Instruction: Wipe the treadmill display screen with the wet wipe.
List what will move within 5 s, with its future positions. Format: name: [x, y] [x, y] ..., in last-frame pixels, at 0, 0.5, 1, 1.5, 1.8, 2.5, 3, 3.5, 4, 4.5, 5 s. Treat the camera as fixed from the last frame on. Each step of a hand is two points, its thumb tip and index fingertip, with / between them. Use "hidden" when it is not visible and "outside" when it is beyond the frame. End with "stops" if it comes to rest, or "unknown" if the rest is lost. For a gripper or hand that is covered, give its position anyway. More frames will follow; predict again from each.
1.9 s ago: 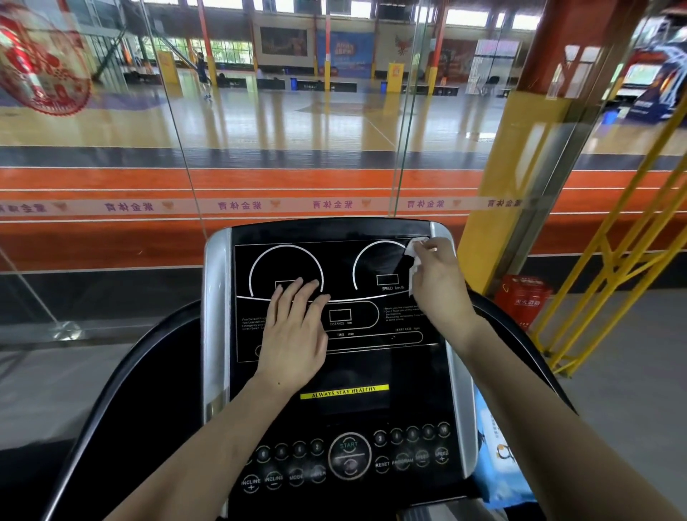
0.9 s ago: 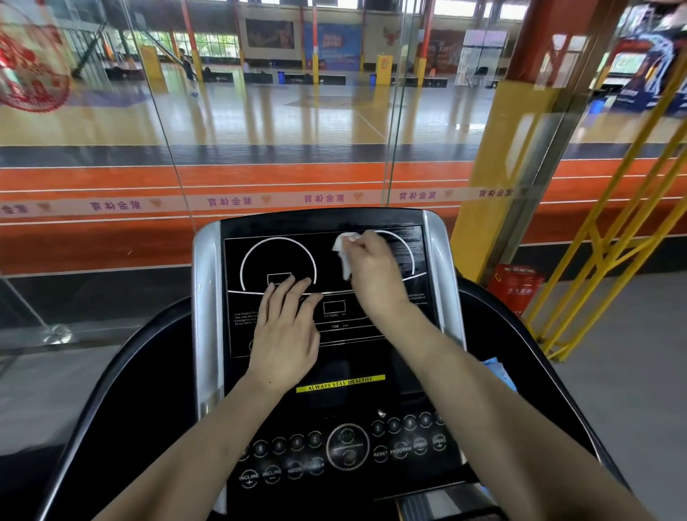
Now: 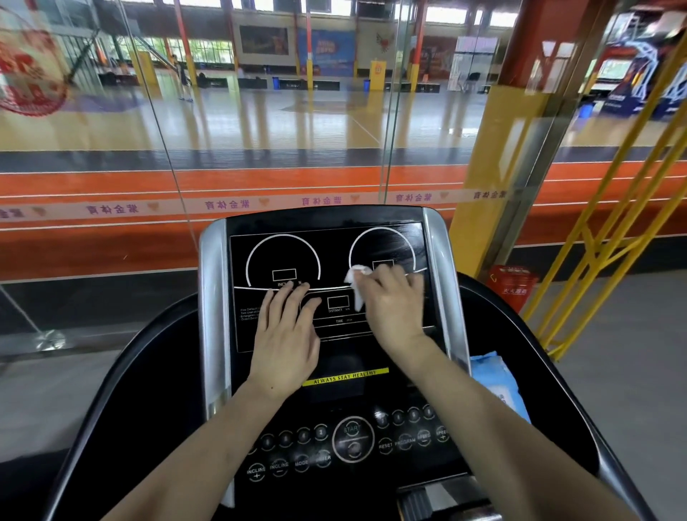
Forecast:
crumpled white wet wipe: [357, 280] [364, 287] [404, 295] [405, 311] [367, 325] [350, 330] [390, 320] [392, 323] [338, 328] [356, 299] [380, 283]
left hand: [308, 327]/[312, 299] [301, 334]/[306, 301] [310, 343]/[316, 310] [313, 354]/[318, 322] [310, 357]/[315, 324] [310, 359]/[313, 327] [305, 360]/[310, 328] [286, 364]/[290, 332] [281, 367]/[284, 333] [301, 354]/[306, 320] [310, 339]/[314, 308]
right hand: [374, 292]/[366, 286] [380, 298]/[375, 298] [414, 305]/[407, 308] [410, 316]/[402, 313] [378, 337]/[369, 331] [361, 336]/[351, 337] [400, 329]/[395, 328] [403, 334]/[394, 332] [349, 342]/[343, 343] [356, 306]/[357, 314] [373, 295]/[380, 310]

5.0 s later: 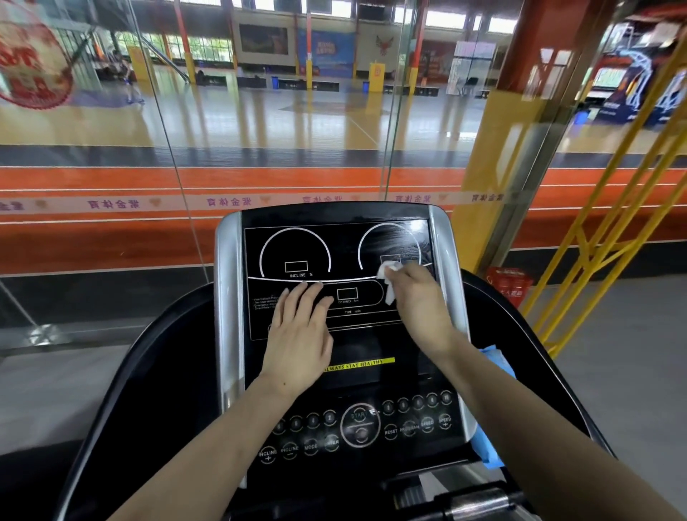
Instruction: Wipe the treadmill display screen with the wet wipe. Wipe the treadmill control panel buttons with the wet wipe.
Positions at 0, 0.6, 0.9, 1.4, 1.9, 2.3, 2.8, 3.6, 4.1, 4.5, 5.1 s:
crumpled white wet wipe: [388, 275] [415, 248] [381, 253] [387, 335] [424, 409] [448, 451] [443, 387] [442, 428] [430, 434] [442, 425] [412, 394]
left hand: [321, 327]/[325, 298] [313, 330]/[317, 301] [310, 335]/[314, 304] [297, 366]/[300, 333] [344, 425]/[344, 386] [377, 488]/[379, 446] [378, 504]/[383, 465] [381, 503]/[386, 467] [384, 501]/[386, 463] [396, 497]/[393, 457] [360, 489]/[356, 451]
right hand: [381, 287]/[387, 301] [432, 256]/[420, 257] [386, 262]/[379, 257] [398, 340]/[389, 329] [430, 417]/[421, 406] [456, 458]/[446, 450] [459, 398]/[449, 386] [460, 432]/[444, 427] [453, 439]/[435, 433] [462, 436]/[447, 427] [428, 408]/[415, 398]

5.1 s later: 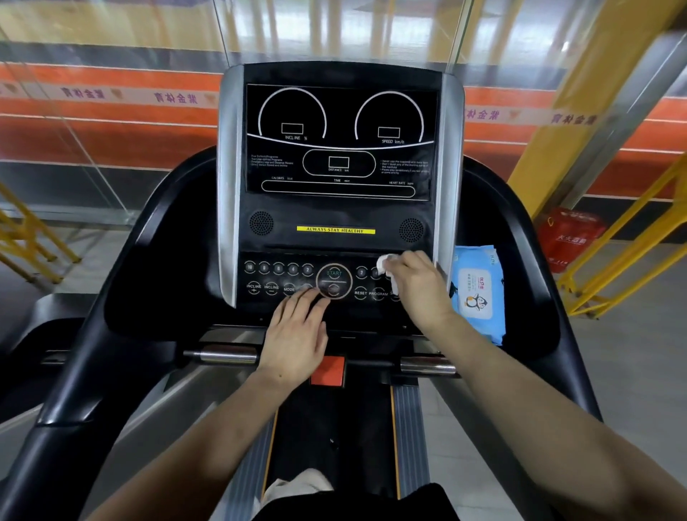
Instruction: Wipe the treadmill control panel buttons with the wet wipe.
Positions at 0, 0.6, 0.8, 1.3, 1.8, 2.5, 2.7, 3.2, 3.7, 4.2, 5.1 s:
crumpled white wet wipe: [385, 266] [354, 272] [309, 270] [275, 263] [250, 264] [248, 294] [243, 262] [252, 267] [256, 300] [264, 303] [298, 278]
left hand: [320, 324]/[323, 299] [294, 330]/[301, 303] [269, 321]/[277, 293] [237, 312]/[236, 277] [219, 317]/[224, 272] [212, 315]/[220, 270] [212, 317]/[221, 271] [214, 318]/[218, 270] [222, 318]/[227, 274] [227, 316]/[235, 274] [255, 317]/[267, 280]
right hand: [399, 282]/[387, 268] [364, 283]/[358, 283] [320, 284]/[314, 282] [286, 273]/[276, 264] [262, 271]/[252, 261] [260, 298]/[249, 289] [254, 267]/[244, 260] [267, 273]/[255, 264] [264, 301]/[257, 297] [275, 301]/[268, 302] [310, 282]/[304, 278]

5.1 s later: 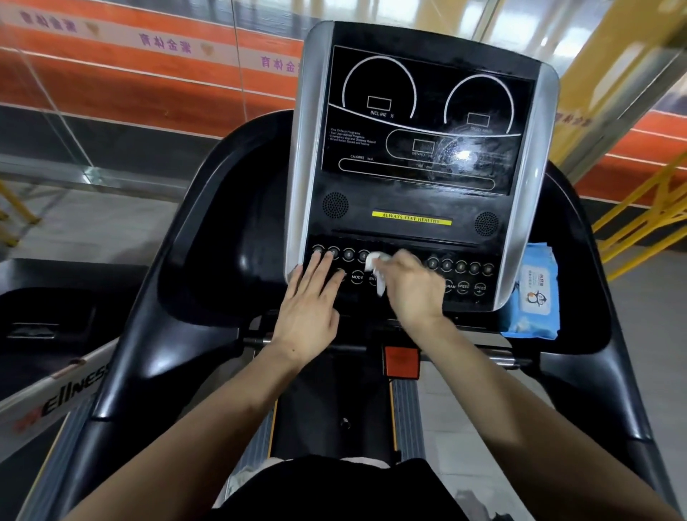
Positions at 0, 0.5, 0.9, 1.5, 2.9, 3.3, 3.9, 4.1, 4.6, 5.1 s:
crumpled white wet wipe: [375, 266] [406, 252] [433, 262] [397, 252] [488, 275] [452, 297] [470, 296] [449, 293] [390, 289] [311, 280]
left hand: [325, 305]/[338, 267] [335, 305]/[349, 268] [325, 302]/[341, 265] [322, 298]/[334, 260] [390, 318]/[406, 279] [403, 330]/[415, 291] [393, 326]/[404, 288] [375, 324]/[387, 285] [325, 324]/[337, 286] [279, 330]/[281, 285]
right hand: [389, 272]/[380, 267] [419, 260]/[413, 258] [443, 269]/[438, 265] [406, 256]/[400, 257] [502, 288]/[498, 275] [457, 297]/[463, 313] [471, 297]/[471, 306] [445, 298]/[463, 314] [398, 297]/[394, 300] [318, 291]/[316, 284]

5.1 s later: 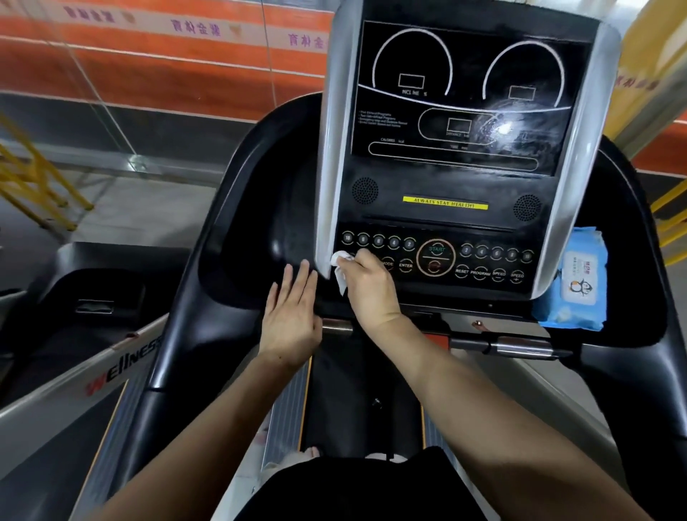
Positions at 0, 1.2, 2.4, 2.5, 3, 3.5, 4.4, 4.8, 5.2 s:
crumpled white wet wipe: [339, 265] [511, 286] [450, 274] [434, 272] [423, 276] [408, 277] [362, 293] [381, 303] [400, 295]
left hand: [309, 314]/[309, 270] [395, 317]/[406, 278] [367, 316]/[376, 278] [359, 320]/[367, 281] [338, 322]/[344, 283] [331, 312]/[340, 274] [310, 307]/[315, 284] [385, 307]/[376, 276] [396, 299]/[398, 288]
right hand: [346, 276]/[344, 270] [529, 295]/[514, 292] [455, 277]/[448, 273] [441, 274]/[436, 271] [434, 289]/[428, 285] [416, 276]/[417, 279] [367, 292]/[364, 295] [388, 297]/[386, 298] [404, 288]/[401, 282]

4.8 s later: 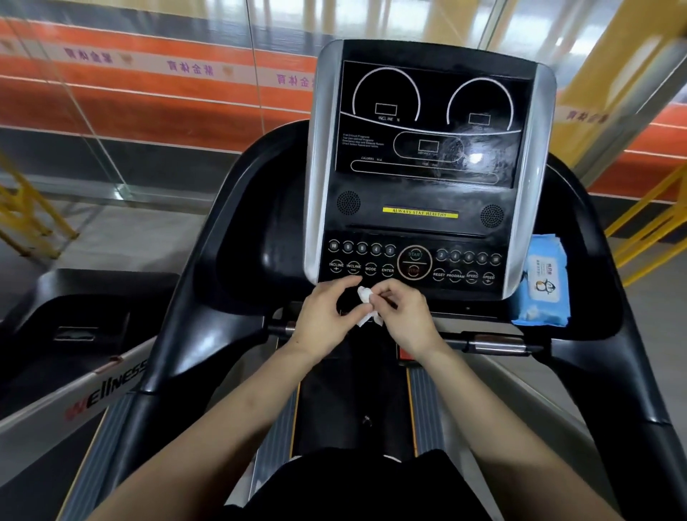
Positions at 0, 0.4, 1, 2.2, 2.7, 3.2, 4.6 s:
crumpled white wet wipe: [367, 303] [384, 294] [400, 279] [479, 284] [491, 288] [496, 291] [376, 235]
left hand: [371, 305]/[361, 278] [380, 297]/[382, 287] [389, 291]/[398, 277] [401, 315]/[414, 300] [398, 312]/[410, 298] [403, 309]/[417, 296] [330, 294]/[336, 262]
right hand: [374, 297]/[371, 297] [388, 287]/[384, 282] [404, 279]/[404, 272] [482, 294]/[480, 290] [492, 297]/[489, 297] [501, 302]/[498, 300] [381, 241]/[380, 246]

